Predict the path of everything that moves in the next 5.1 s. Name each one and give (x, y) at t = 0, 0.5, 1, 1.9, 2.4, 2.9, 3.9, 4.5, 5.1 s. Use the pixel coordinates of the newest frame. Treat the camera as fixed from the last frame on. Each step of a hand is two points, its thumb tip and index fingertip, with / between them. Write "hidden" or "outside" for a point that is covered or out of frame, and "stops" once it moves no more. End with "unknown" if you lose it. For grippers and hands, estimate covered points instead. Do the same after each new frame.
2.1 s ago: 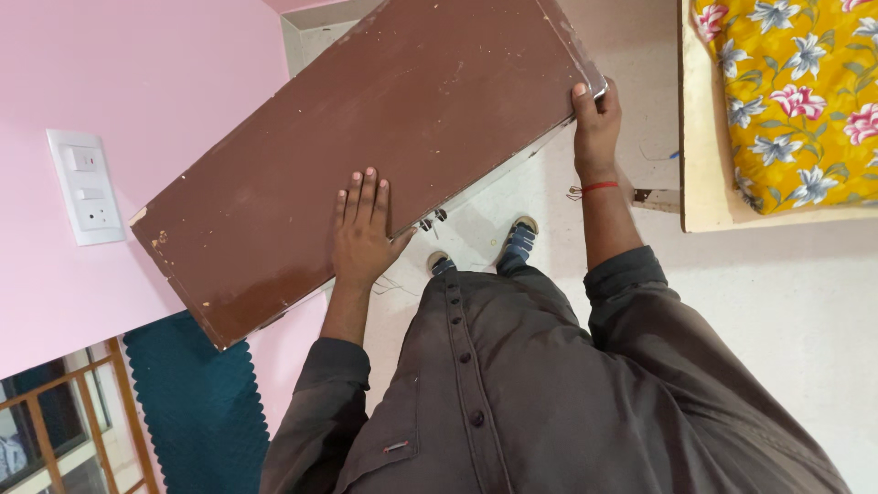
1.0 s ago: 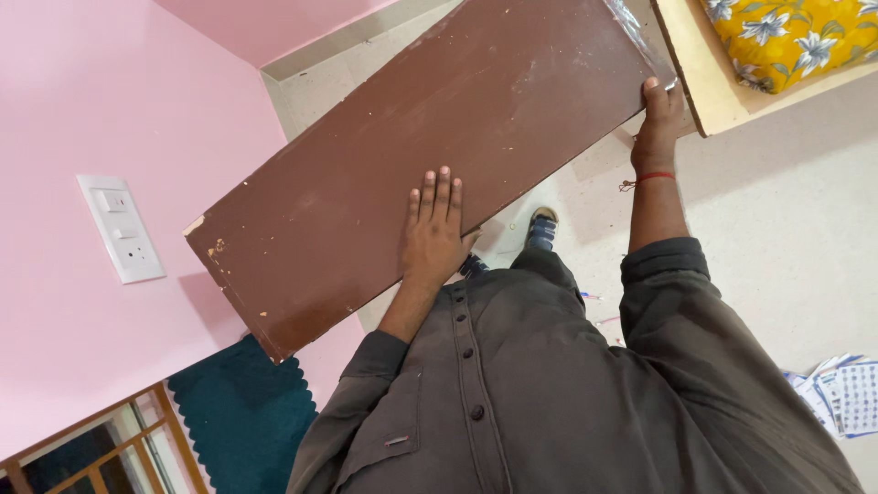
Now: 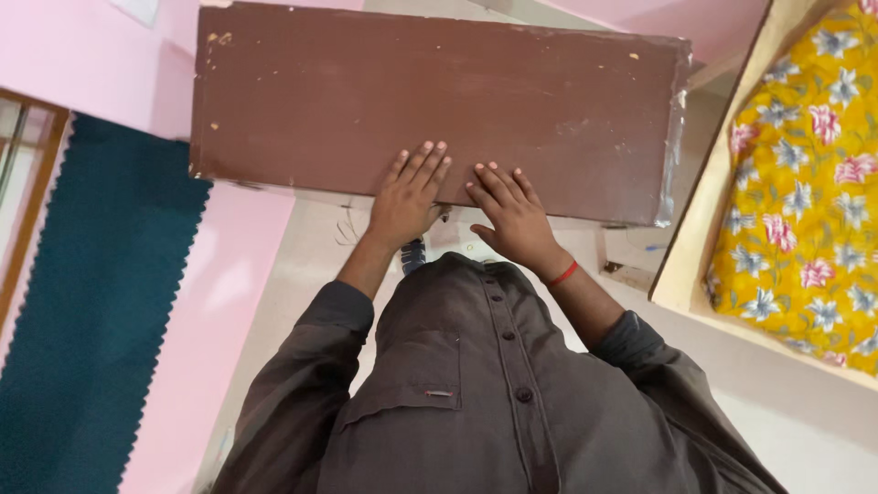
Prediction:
brown two-door cabinet: (439, 113) (434, 126) (431, 125) (419, 114) (432, 83) (478, 31) (516, 3) (525, 16) (529, 22)
left hand: (445, 211)/(446, 158) (423, 213)/(414, 174) (408, 199)/(406, 173) (228, 72)/(218, 85) (232, 39)/(229, 68) outside outside (451, 106)/(485, 19) (468, 107)/(493, 31)
right hand: (475, 228)/(471, 184) (455, 212)/(444, 165) (432, 207)/(432, 155) (417, 207)/(405, 151) (426, 187)/(419, 132) (450, 134)/(458, 71) (462, 96)/(476, 29) (458, 100)/(485, 30) (485, 115)/(509, 61)

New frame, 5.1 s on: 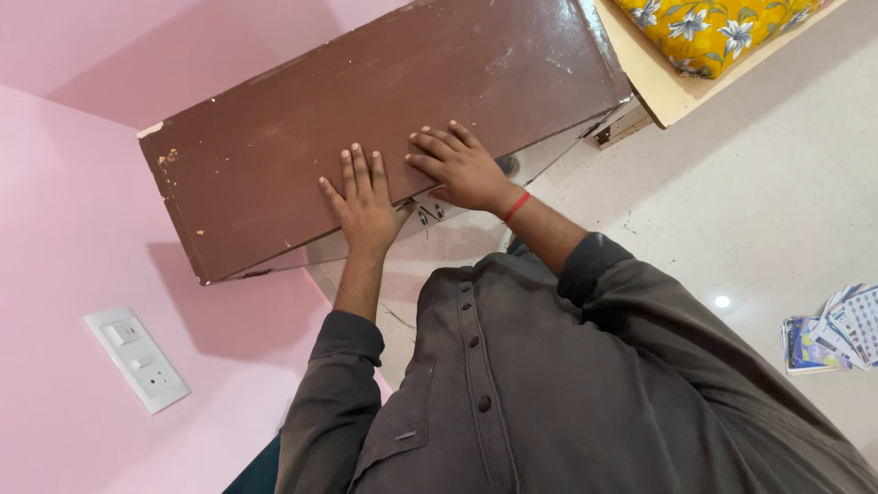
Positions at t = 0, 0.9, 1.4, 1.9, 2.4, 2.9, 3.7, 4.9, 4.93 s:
brown two-door cabinet: (387, 121) (385, 123) (383, 109) (383, 92) (370, 47) (362, 51) (376, 77) (374, 64) (376, 65)
left hand: (416, 205)/(374, 152) (426, 209)/(381, 155) (422, 192)/(374, 147) (418, 182)/(366, 144) (405, 142)/(349, 105) (410, 147)/(350, 115) (417, 156)/(361, 114) (216, 161)/(162, 173) (199, 173)/(146, 192)
right hand: (433, 198)/(408, 156) (608, 75)/(607, 69) (602, 64)/(606, 45) (587, 38)/(589, 19) outside outside outside (586, 3)/(578, 2) (587, 2)/(578, 3)

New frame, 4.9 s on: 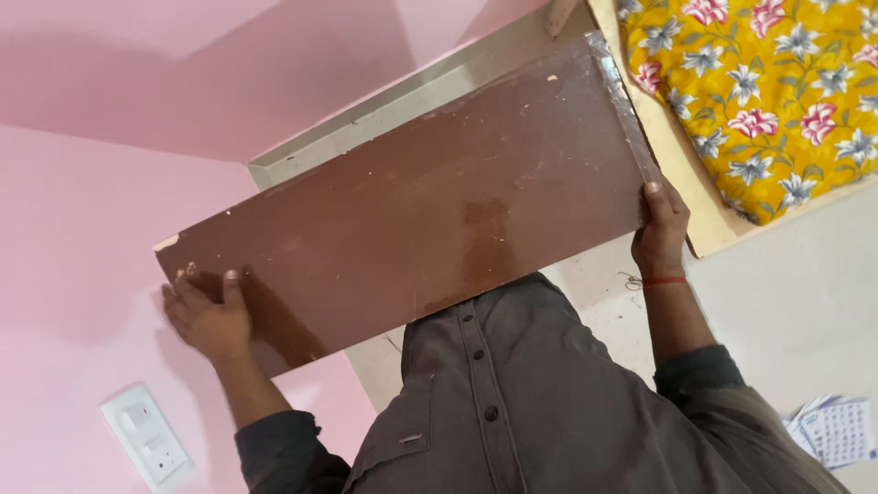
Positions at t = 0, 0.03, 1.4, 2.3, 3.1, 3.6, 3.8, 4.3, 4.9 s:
brown two-door cabinet: (418, 206) (420, 207) (392, 205) (379, 243) (374, 253) (384, 239) (403, 241) (387, 221) (391, 220)
left hand: (241, 275)/(185, 279) (222, 282)/(166, 294) (333, 306)/(295, 299) (395, 333)/(377, 316) (432, 369)/(417, 357) (423, 363)/(403, 351) (418, 339)/(384, 328) (413, 291)/(372, 276) (413, 292)/(368, 273)
right hand: (652, 186)/(643, 174) (653, 185)/(644, 175) (614, 161)/(651, 142) (441, 315)/(426, 293) (442, 372)/(447, 358) (454, 362)/(443, 339) (467, 349)/(455, 327) (502, 330)/(491, 307) (431, 303)/(404, 276)

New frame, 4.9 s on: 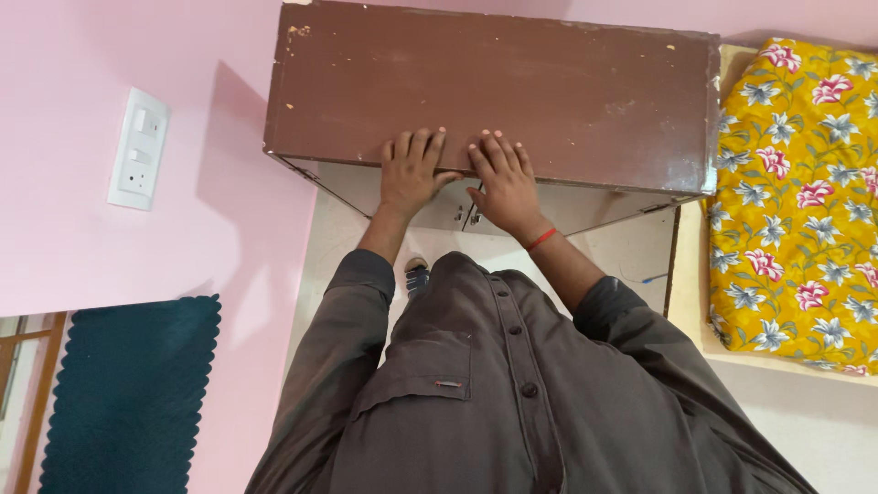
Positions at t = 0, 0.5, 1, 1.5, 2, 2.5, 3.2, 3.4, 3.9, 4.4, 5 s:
brown two-door cabinet: (494, 99) (488, 93) (481, 93) (485, 93) (491, 85) (491, 83) (495, 104) (495, 107) (518, 107) (570, 101) (595, 104)
left hand: (458, 179)/(440, 134) (450, 181)/(447, 123) (452, 179)/(451, 123) (454, 183)/(446, 120) (457, 181)/(449, 114) (459, 182)/(449, 119) (454, 182)/(458, 136) (454, 180)/(457, 137) (529, 218)/(554, 188) (666, 210)/(696, 203) (690, 209)/(714, 204)
right hand: (470, 193)/(472, 148) (461, 176)/(479, 130) (461, 175)/(482, 132) (460, 180)/(475, 125) (466, 173)/(474, 114) (463, 174)/(474, 118) (522, 192)/(557, 174) (541, 196)/(576, 183) (572, 195)/(588, 187) (673, 212)/(688, 204) (647, 209)/(676, 197)

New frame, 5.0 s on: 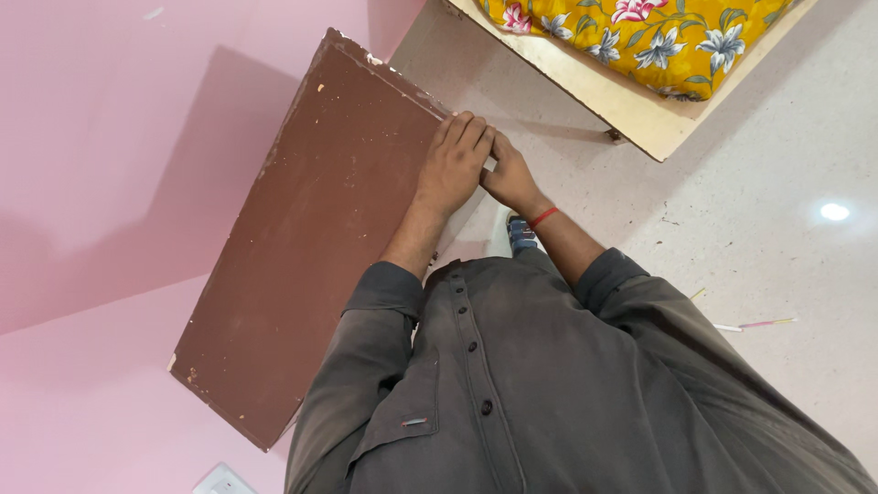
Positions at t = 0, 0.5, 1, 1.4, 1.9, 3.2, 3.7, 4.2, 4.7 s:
brown two-door cabinet: (318, 240) (327, 256) (346, 287) (353, 317) (345, 337) (325, 392) (290, 409) (290, 401) (303, 411)
left hand: (481, 154)/(490, 127) (493, 174)/(501, 159) (538, 226)/(546, 214) (557, 254)/(566, 241) (550, 262)/(561, 233) (368, 414)/(354, 409) (287, 436)/(273, 434) (294, 432)/(282, 427) (313, 454)/(304, 450)
right hand: (472, 167)/(477, 129) (479, 188)/(488, 142) (517, 234)/(532, 199) (538, 256)/(556, 221) (553, 259)/(562, 232) (391, 440)/(372, 446) (285, 453)/(268, 457) (284, 445)/(268, 448) (307, 465)/(292, 465)

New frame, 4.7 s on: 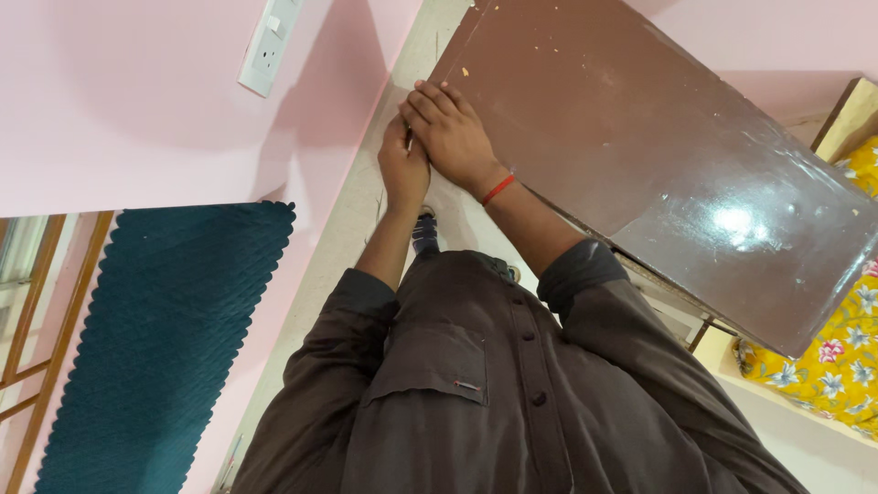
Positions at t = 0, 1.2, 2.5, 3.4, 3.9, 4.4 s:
brown two-door cabinet: (645, 158) (677, 170) (672, 234) (669, 223) (657, 191) (654, 166)
left hand: (417, 129)/(409, 111) (483, 193)/(471, 156) (570, 249)/(590, 208) (572, 250)/(593, 210) (552, 244)/(578, 204) (523, 225)/(561, 181)
right hand: (417, 129)/(405, 103) (527, 229)/(525, 203) (601, 265)/(626, 252) (607, 265)/(631, 253) (607, 267)/(631, 255) (551, 234)/(563, 209)

